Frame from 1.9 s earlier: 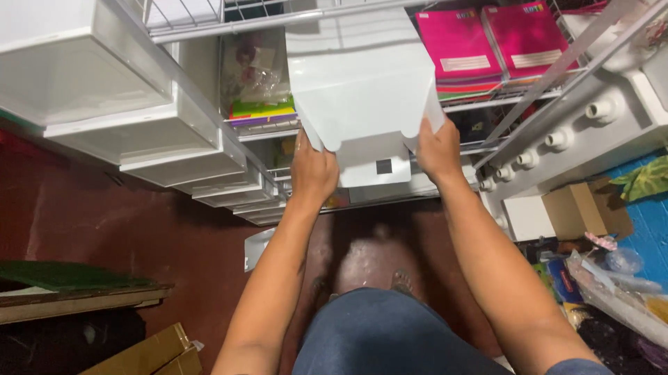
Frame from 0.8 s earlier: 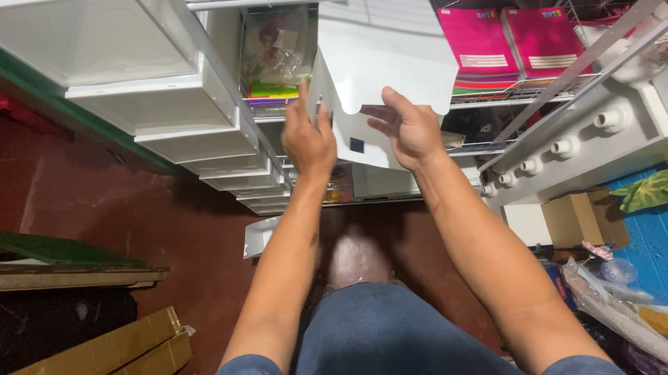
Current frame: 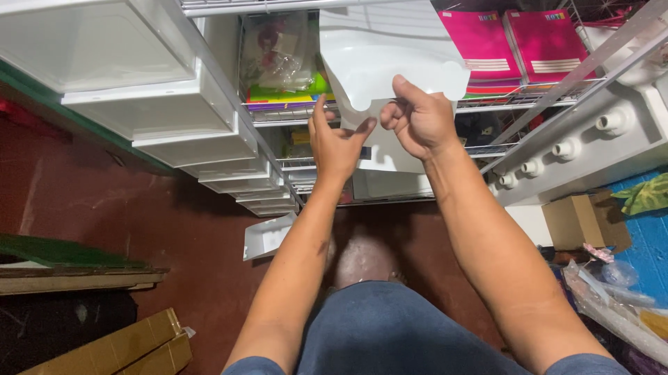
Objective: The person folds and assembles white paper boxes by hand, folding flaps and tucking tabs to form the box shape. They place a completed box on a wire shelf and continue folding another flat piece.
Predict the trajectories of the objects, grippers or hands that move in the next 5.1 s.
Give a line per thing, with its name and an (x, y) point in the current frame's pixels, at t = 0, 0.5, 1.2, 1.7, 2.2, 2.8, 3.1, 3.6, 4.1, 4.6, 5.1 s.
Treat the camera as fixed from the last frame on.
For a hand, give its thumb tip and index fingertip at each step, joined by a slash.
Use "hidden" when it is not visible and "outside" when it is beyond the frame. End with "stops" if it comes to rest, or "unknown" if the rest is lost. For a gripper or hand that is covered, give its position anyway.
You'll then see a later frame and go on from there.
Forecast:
white folded box with tabs: (390, 73) (394, 71) (394, 76) (386, 76) (371, 79) (378, 80) (382, 78) (382, 80) (381, 80) (385, 86) (385, 74)
left hand: (372, 124)/(319, 96) (366, 102)/(340, 96) (369, 110)/(334, 118) (364, 113)/(329, 128) (398, 151)/(382, 139) (404, 125)/(407, 123) (402, 124)/(402, 126) (403, 113)/(402, 118) (366, 134)/(328, 107) (351, 124)/(342, 74) (396, 137)/(412, 76)
right hand: (402, 80)/(392, 86) (394, 82)/(395, 74) (383, 117)/(387, 108) (432, 140)/(457, 123) (431, 121)/(425, 114) (426, 108)/(425, 106) (428, 115)/(436, 109) (438, 103)/(461, 87) (426, 108)/(448, 65) (430, 126)/(476, 72) (428, 151)/(421, 150)

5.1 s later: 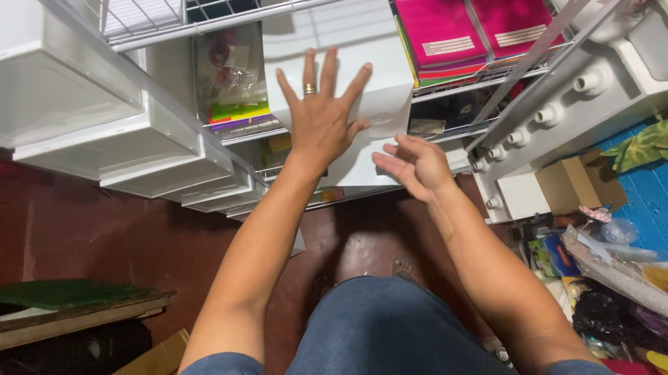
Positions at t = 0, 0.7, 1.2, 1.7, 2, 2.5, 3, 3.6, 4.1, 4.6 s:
left hand: (367, 128)/(368, 65) (370, 115)/(382, 68) (372, 117)/(382, 69) (373, 127)/(381, 82) (374, 145)/(366, 124) (387, 127)/(376, 109) (382, 115)/(386, 113) (377, 108)/(378, 120) (376, 111)/(377, 119) (370, 118)/(372, 121)
right hand: (403, 137)/(397, 136) (403, 176)/(409, 147) (399, 114)/(413, 96) (395, 102)/(404, 91) (391, 107)/(393, 98) (399, 98)/(407, 87) (402, 93)/(414, 84) (398, 98)/(407, 99) (393, 98)/(393, 102) (392, 108)/(396, 90)

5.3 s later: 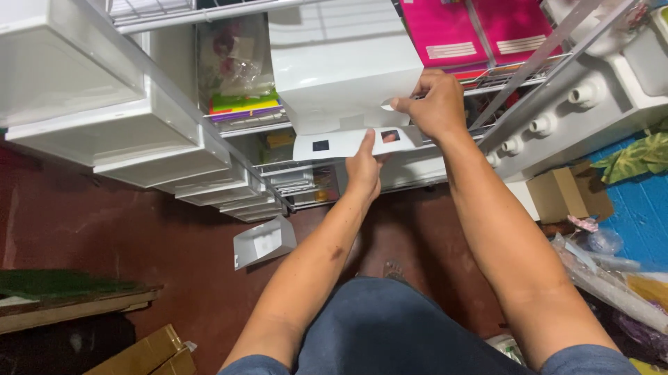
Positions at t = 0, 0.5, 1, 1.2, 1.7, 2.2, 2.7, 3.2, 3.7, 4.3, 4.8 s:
white folded box with tabs: (345, 73) (344, 65) (343, 66) (343, 66) (340, 65) (343, 66) (340, 64) (336, 58) (336, 58) (364, 68) (380, 68)
left hand: (370, 130)/(376, 127) (387, 123)/(386, 122) (383, 112)/(388, 111) (387, 113)/(386, 111) (388, 107)/(387, 108) (381, 105)/(384, 110) (378, 102)/(363, 59) (381, 73)/(361, 37) (380, 58)/(354, 23) (323, 138)/(303, 122) (336, 125)/(321, 110)
right hand: (395, 104)/(404, 92) (396, 106)/(405, 91) (394, 104)/(402, 86) (395, 103)/(404, 87) (399, 105)/(404, 91) (403, 98)/(413, 95) (401, 94)/(421, 80) (393, 108)/(405, 92) (390, 103)/(418, 82) (407, 117)/(417, 124) (366, 130)/(371, 103)

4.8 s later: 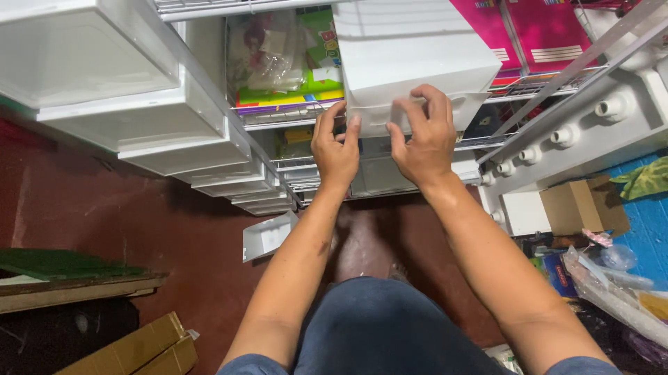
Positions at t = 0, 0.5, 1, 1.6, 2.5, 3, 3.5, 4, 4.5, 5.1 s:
white folded box with tabs: (411, 63) (408, 58) (412, 53) (412, 50) (412, 51) (416, 47) (421, 45) stops
left hand: (359, 118)/(345, 101) (365, 123)/(345, 108) (376, 122)/(351, 105) (367, 106)/(351, 92) (369, 106)/(353, 92) (372, 105)/(354, 82) (375, 98)/(361, 80) (369, 89)/(371, 84) (373, 103)/(371, 84) (378, 98)/(375, 80)
right hand: (391, 124)/(400, 98) (383, 124)/(384, 109) (380, 122)/(385, 101) (382, 118)/(386, 95) (379, 115)/(384, 90) (377, 108)/(380, 88) (384, 103)/(390, 78) (385, 98)/(389, 77) (391, 90)/(390, 89) (398, 89)/(392, 86)

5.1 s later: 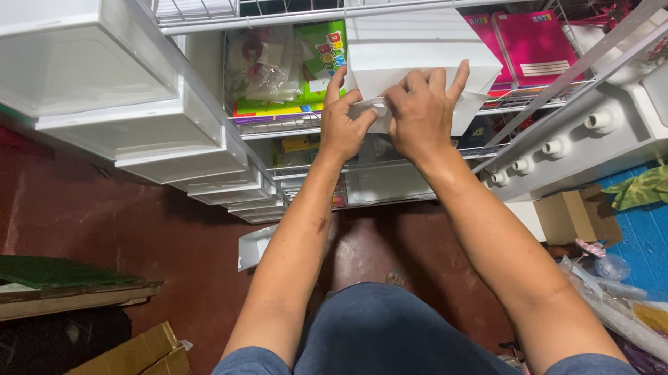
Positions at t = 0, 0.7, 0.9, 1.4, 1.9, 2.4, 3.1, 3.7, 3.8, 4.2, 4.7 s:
white folded box with tabs: (417, 63) (405, 71) (410, 76) (366, 125) (356, 225) (353, 262) (325, 231) (310, 276) (303, 282) (292, 262) (277, 268)
left hand: (375, 114)/(372, 95) (361, 104)/(339, 86) (357, 104)/(332, 80) (279, 156)/(303, 145) (290, 255)/(305, 190) (323, 259)/(322, 238) (323, 276)/(309, 280) (303, 293)/(291, 288) (289, 293)/(280, 288) (295, 262)/(277, 253) (339, 198)/(330, 185)
right hand: (394, 105)/(389, 102) (426, 81)/(451, 68) (487, 105)/(500, 88) (477, 175)/(436, 160) (424, 293)/(419, 215) (386, 297)/(395, 234) (345, 241)/(360, 231) (332, 267)/(333, 261) (332, 280)/(335, 277) (321, 253)/(325, 253) (369, 183)/(371, 182)

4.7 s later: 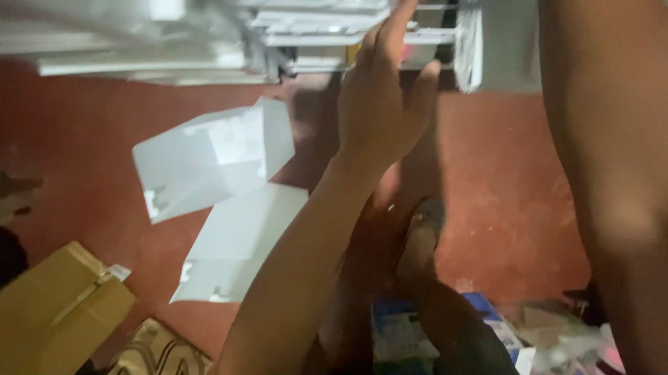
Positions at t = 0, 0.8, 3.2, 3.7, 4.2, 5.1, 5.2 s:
flat white box sheet: (514, 47) (514, 47) (514, 47) (514, 47) (531, 62) (530, 89) (533, 100)
left hand: (431, 62)/(406, 4) outside unknown
right hand: (478, 16)/(483, 13) outside unknown

